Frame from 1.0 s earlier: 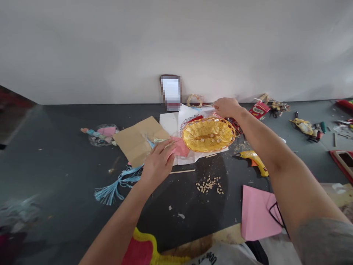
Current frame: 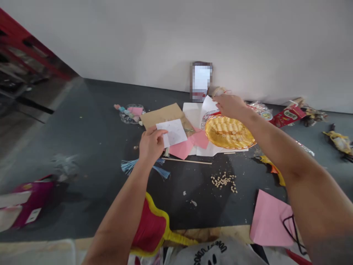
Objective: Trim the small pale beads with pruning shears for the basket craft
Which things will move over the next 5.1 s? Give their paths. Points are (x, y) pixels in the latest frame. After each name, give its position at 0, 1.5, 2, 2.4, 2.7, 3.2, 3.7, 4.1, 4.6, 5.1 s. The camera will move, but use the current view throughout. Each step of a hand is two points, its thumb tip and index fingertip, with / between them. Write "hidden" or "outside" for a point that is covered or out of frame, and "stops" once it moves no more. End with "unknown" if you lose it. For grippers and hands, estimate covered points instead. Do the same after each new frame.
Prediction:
left hand: (160, 136)/(167, 133) (191, 152)/(201, 151) (191, 151)/(200, 151) (191, 150)/(199, 151) (191, 150)/(199, 151) (192, 150)/(199, 151) (192, 150)/(199, 151) (192, 150)/(199, 151) (192, 150)/(200, 151) (200, 153)/(198, 156)
right hand: (218, 105)/(213, 101) (217, 93)/(205, 79) (217, 94)/(205, 81) (217, 95)/(204, 81) (215, 92)/(204, 76) (217, 94)/(210, 83) (219, 99)/(205, 90) (218, 100)/(207, 92) (231, 137)/(240, 144) (246, 161)/(258, 175)

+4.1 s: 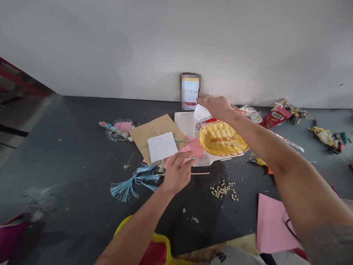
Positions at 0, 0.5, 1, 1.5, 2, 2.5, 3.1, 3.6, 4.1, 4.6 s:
yellow hot glue gun: (260, 162) (260, 162) (260, 162) (260, 162) (260, 162) (260, 162) (260, 162) (266, 157) (299, 159) (282, 174)
left hand: (188, 162)/(196, 162) (188, 162)/(197, 162) (197, 164)/(195, 168) (219, 180)/(209, 179) (205, 171)/(206, 171) (205, 172)/(207, 159) (212, 191)/(214, 184) (206, 208)/(203, 206) (205, 211)/(208, 201) (217, 192)/(218, 183)
right hand: (209, 108)/(198, 100) (226, 145)/(236, 151) (244, 168)/(258, 181) (243, 164)/(252, 175) (238, 162)/(242, 173) (246, 163)/(241, 154) (237, 181)/(229, 178) (274, 171)/(274, 171) (300, 184)/(296, 177) (290, 202)/(285, 187)

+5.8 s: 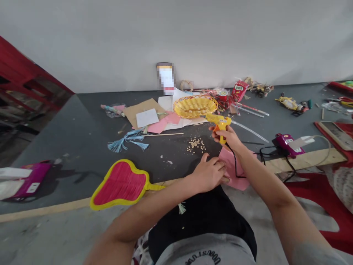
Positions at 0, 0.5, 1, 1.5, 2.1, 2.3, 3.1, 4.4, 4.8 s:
yellow hot glue gun: (220, 122) (219, 123) (217, 124) (215, 125) (209, 126) (211, 125) (208, 129) (211, 127) (211, 127)
left hand: (227, 180)/(226, 171) (173, 137)/(173, 126) (182, 130)/(183, 123) (194, 143)/(195, 145) (192, 140)/(194, 141) (190, 134)/(190, 139) (184, 128)/(184, 128) (186, 140)/(188, 142) (185, 139)/(186, 141)
right hand: (215, 131)/(215, 128) (217, 127)/(215, 127) (215, 125)/(213, 128) (213, 126)/(211, 132) (207, 128)/(205, 133) (209, 128)/(207, 134) (205, 133)/(203, 137) (208, 130)/(206, 135) (208, 131)/(205, 135)

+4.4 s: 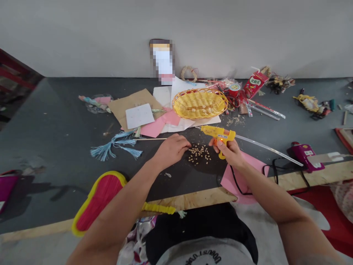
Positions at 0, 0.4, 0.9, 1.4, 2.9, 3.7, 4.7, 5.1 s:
yellow hot glue gun: (221, 135) (220, 135) (221, 133) (223, 133) (218, 136) (215, 141) stops
left hand: (188, 147)/(190, 149) (187, 145)/(188, 148) (192, 146)/(197, 146) (200, 156)/(203, 153) (191, 139)/(189, 137) (188, 136)/(187, 133) stops
right hand: (217, 141)/(213, 145) (217, 141)/(212, 144) (217, 140)/(214, 142) (220, 138)/(217, 135) (216, 142)/(211, 145) (214, 148)/(208, 153) stops

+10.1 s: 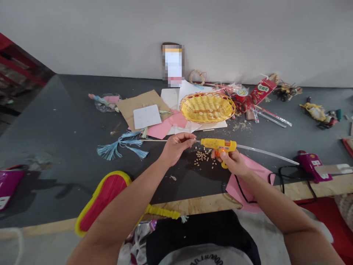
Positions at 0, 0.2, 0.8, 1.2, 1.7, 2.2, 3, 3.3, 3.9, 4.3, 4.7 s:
yellow hot glue gun: (221, 145) (221, 145) (222, 144) (221, 144) (222, 145) (222, 145) (222, 144) (222, 144) (229, 140) (249, 136) (251, 132)
right hand: (221, 152)/(214, 159) (222, 152)/(214, 159) (222, 151)/(217, 160) (222, 151)/(218, 161) (221, 152)/(221, 161) (221, 152)/(222, 162) (222, 151)/(217, 159) (217, 154)/(215, 157) (232, 142)/(226, 148) (247, 136)/(246, 140) (249, 130)/(251, 133)

